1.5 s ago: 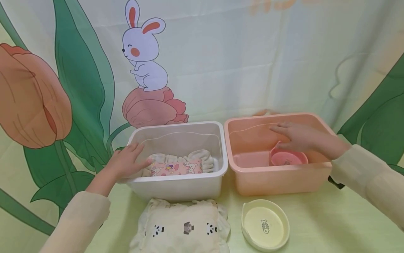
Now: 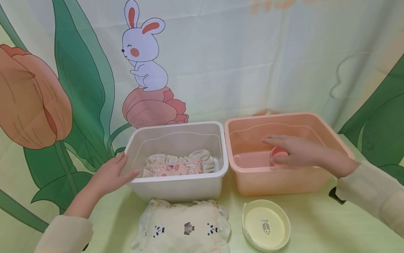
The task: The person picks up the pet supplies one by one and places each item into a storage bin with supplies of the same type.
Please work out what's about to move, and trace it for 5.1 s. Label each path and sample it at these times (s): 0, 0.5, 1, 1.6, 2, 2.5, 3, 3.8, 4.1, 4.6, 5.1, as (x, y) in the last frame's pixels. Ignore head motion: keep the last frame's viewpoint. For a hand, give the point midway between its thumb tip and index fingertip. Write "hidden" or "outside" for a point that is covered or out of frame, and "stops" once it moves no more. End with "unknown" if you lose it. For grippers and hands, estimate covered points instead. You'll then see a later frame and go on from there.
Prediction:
left hand: (137, 157) (135, 161) (134, 162) stops
right hand: (254, 149) (254, 153) (253, 159) (251, 168) (248, 176) (245, 182) (246, 188) (246, 191) stops

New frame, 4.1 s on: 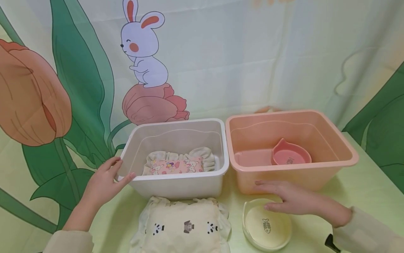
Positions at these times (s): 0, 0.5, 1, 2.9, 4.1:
right hand: (248, 190) (248, 190) (249, 192) (255, 194) (258, 195)

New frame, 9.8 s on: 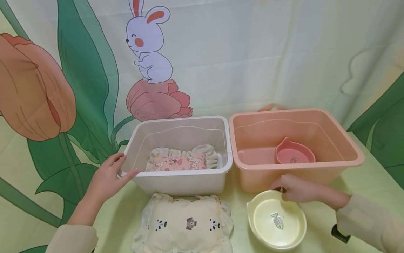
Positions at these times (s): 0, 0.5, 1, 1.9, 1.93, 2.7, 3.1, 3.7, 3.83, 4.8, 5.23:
pale yellow pet bowl with fish print: (277, 220) (278, 218) (279, 215) (283, 212) (283, 212) (281, 205) (280, 200) (280, 185) (280, 180) (281, 167) (280, 162)
right hand: (263, 189) (262, 186) (263, 183) (264, 179) (264, 178) (262, 172) (263, 168) (263, 154) (264, 150) (266, 140) (265, 136)

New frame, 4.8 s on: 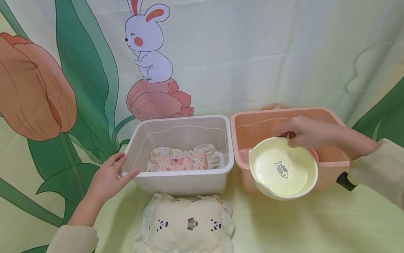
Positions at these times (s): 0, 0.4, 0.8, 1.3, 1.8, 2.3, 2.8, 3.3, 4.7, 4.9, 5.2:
pale yellow pet bowl with fish print: (283, 169) (282, 163) (281, 158) (281, 155) (278, 150) (276, 149) (274, 145) (272, 143) (270, 139) stops
right hand: (268, 141) (268, 136) (267, 133) (268, 131) (267, 128) (265, 127) (264, 125) stops

